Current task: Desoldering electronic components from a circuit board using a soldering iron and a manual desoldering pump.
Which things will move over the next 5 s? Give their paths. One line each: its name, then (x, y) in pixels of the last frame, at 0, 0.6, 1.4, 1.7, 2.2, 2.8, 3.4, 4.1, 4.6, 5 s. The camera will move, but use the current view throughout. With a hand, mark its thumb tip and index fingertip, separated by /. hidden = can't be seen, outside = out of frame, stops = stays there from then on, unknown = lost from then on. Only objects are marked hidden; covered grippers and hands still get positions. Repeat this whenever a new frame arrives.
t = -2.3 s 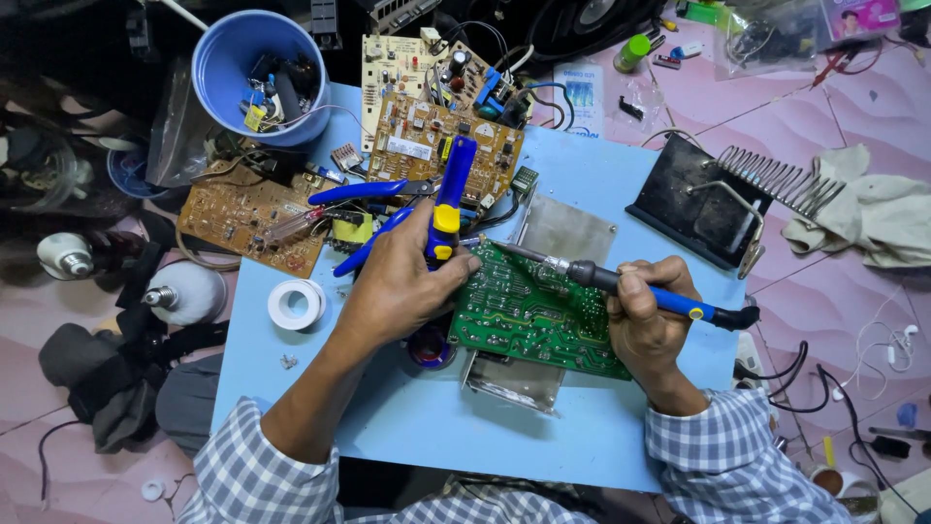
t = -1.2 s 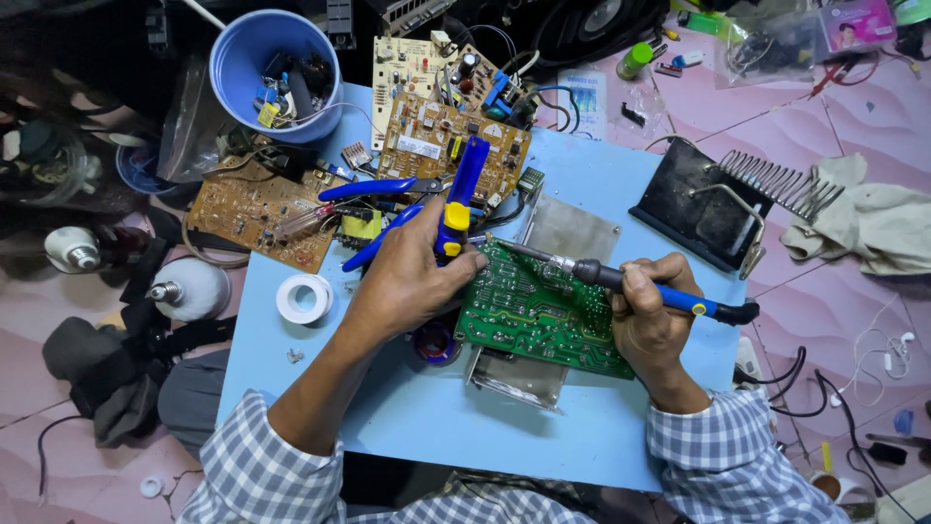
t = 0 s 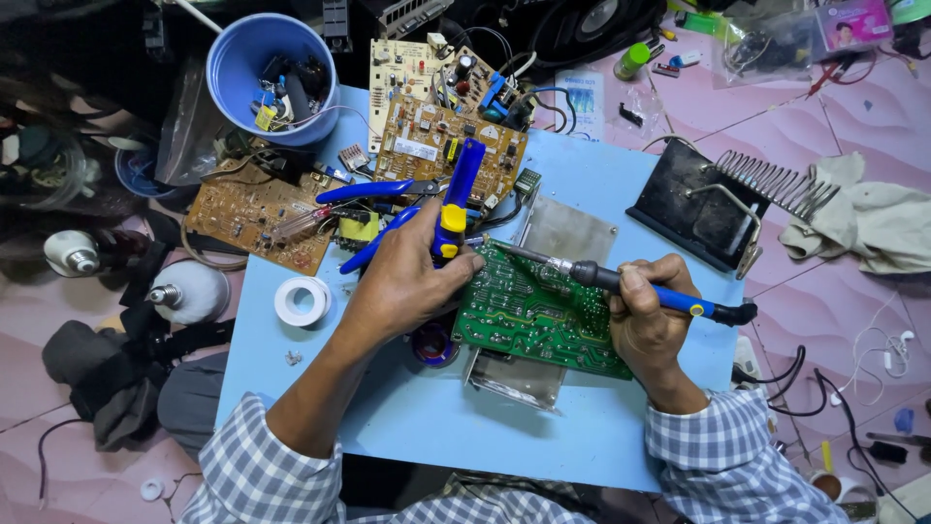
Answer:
blue and yellow desoldering pump: (454, 214) (441, 205) (369, 169) (357, 170) (359, 196) (400, 203) (426, 201) (359, 192) (353, 217) (368, 213)
left hand: (470, 258)/(464, 229) (462, 247)/(450, 223) (404, 188)/(404, 167) (403, 189)/(392, 166) (408, 192)/(399, 180) (454, 201)/(444, 196) (483, 196)/(468, 190) (362, 206)/(400, 196) (375, 228)/(402, 234) (416, 225)/(405, 195)

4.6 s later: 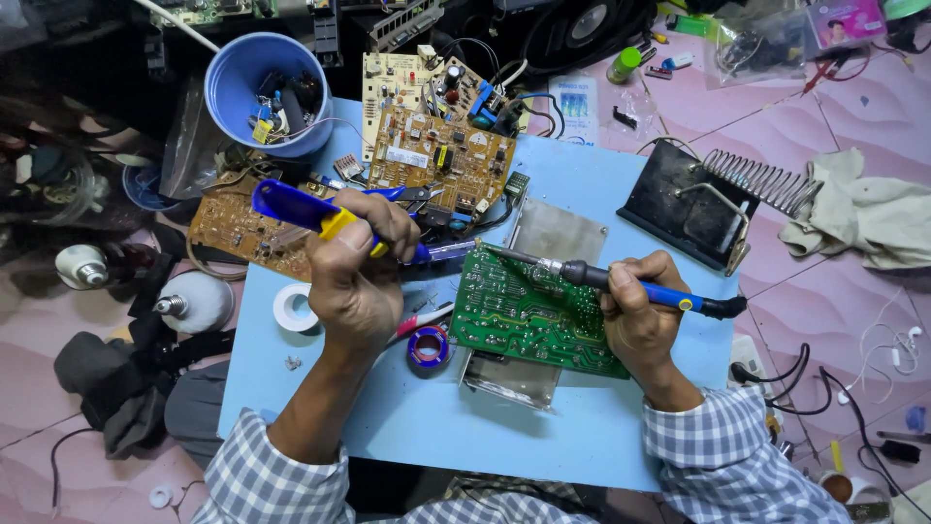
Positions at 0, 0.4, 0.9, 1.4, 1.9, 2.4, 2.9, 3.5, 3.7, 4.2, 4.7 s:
blue and yellow desoldering pump: (340, 226) (354, 221) (383, 211) (443, 126) (465, 126) (461, 126) (376, 133) (329, 183) (329, 184) (372, 184) (375, 200)
left hand: (361, 235)/(388, 240) (400, 232)/(390, 203) (431, 215)/(421, 201) (481, 141)/(477, 134) (502, 147)/(492, 135) (496, 146)/(489, 138) (402, 136)/(412, 133) (276, 170)/(354, 194) (347, 187)/(358, 187) (423, 196)/(401, 179) (427, 209)/(406, 193)

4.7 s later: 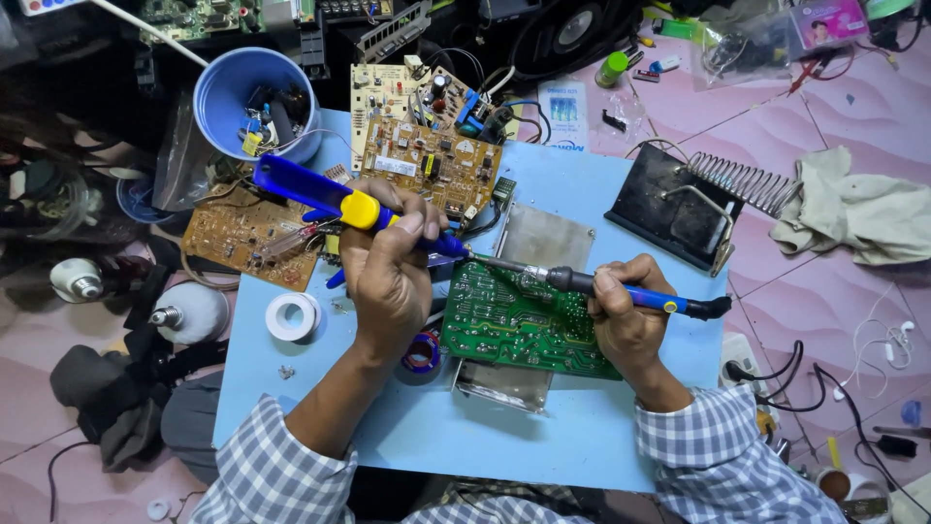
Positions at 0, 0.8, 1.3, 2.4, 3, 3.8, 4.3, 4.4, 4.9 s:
blue and yellow desoldering pump: (362, 211) (361, 226) (344, 207) (351, 201) (359, 195) (359, 191) (372, 191) stops
blue-handled soldering iron: (596, 285) (597, 286) (600, 287) (598, 286) (597, 288) (596, 304) (595, 309) (593, 311) (571, 344)
left hand: (414, 218)/(393, 203) (419, 230)/(396, 220) (396, 214)/(377, 195) (418, 208)/(391, 195) (414, 195)/(394, 179) (415, 197)/(401, 180) (425, 202)/(410, 181) stops
right hand: (605, 276)/(609, 285) (605, 273)/(607, 281) (608, 271)/(610, 281) (607, 271)/(608, 280) (596, 278)/(605, 284) (595, 294)/(600, 300) (589, 299)/(596, 300) (585, 304)/(593, 305) (562, 360)/(571, 346)

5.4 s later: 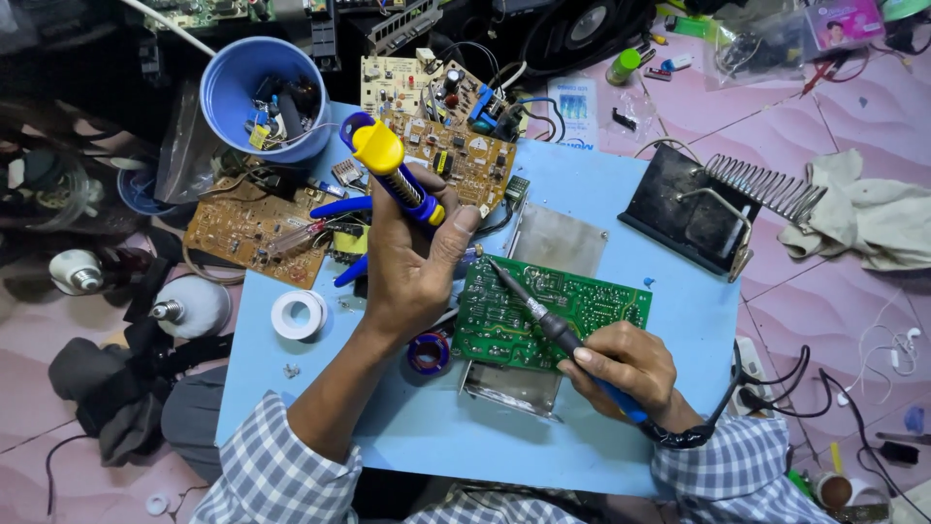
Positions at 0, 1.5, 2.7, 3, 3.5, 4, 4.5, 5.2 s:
blue and yellow desoldering pump: (407, 191) (374, 188) (383, 186) (363, 212) (344, 207) (445, 223) (501, 234) (495, 236)
left hand: (469, 209)/(444, 183) (430, 199)/(418, 180) (427, 204)/(428, 176) (275, 239)/(414, 224) (382, 218)/(399, 191) (490, 236)/(476, 208) (537, 253)/(521, 220) (532, 252)/(520, 225)

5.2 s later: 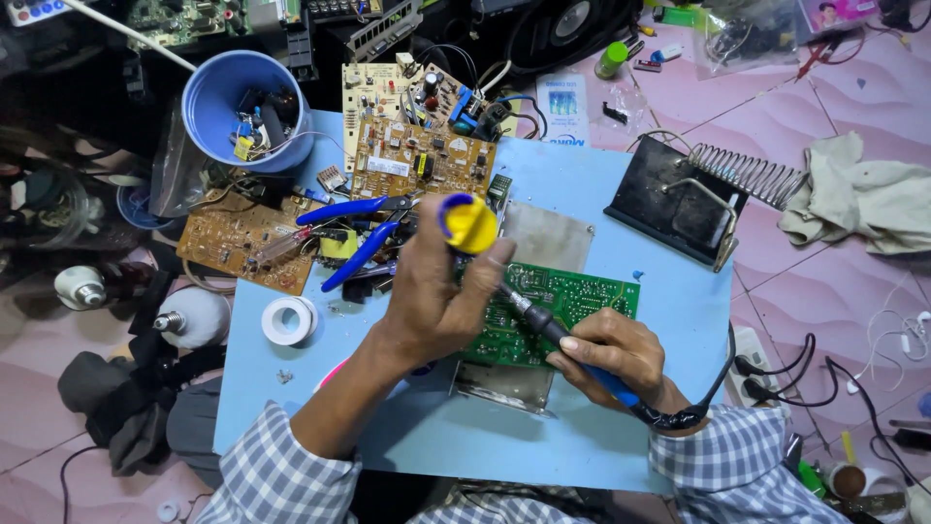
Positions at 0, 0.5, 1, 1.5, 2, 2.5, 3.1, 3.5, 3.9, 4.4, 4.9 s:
blue and yellow desoldering pump: (465, 236) (370, 224) (364, 235) (439, 231) (456, 227) (463, 218) (463, 219) (376, 196) (349, 190) (359, 211) (323, 203)
left hand: (503, 249)/(490, 224) (398, 272)/(418, 218) (401, 239)/(403, 238) (480, 241)/(470, 218) (494, 242)/(487, 222) (501, 234)/(493, 211) (499, 238)/(488, 221) (428, 205)/(421, 186) (412, 197)/(394, 163) (331, 249)/(407, 220) (362, 212)/(380, 189)

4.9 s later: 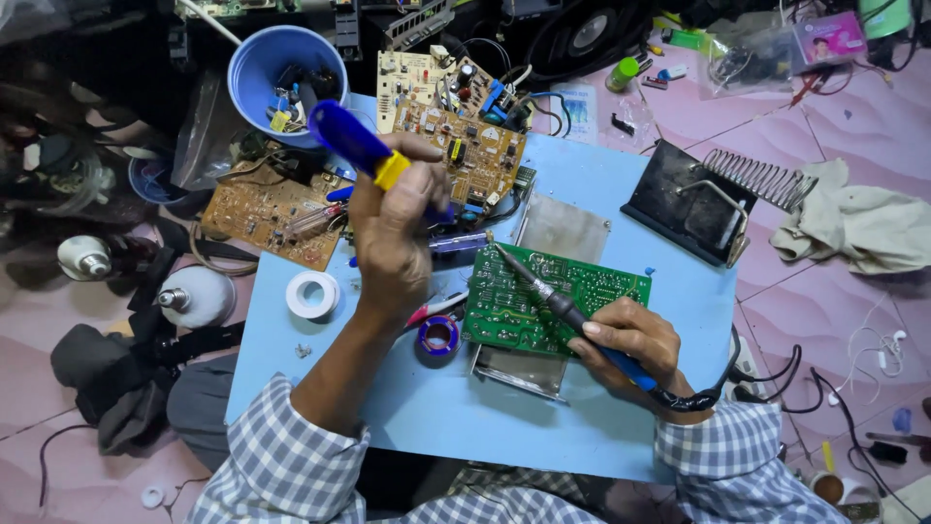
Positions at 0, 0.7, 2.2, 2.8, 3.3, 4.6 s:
blue and yellow desoldering pump: (387, 166) (476, 197) (435, 173) (414, 165) (421, 165) (410, 162)
left hand: (424, 177)/(440, 158) (513, 217)/(504, 193) (479, 189)/(471, 176) (462, 179)/(446, 159) stops

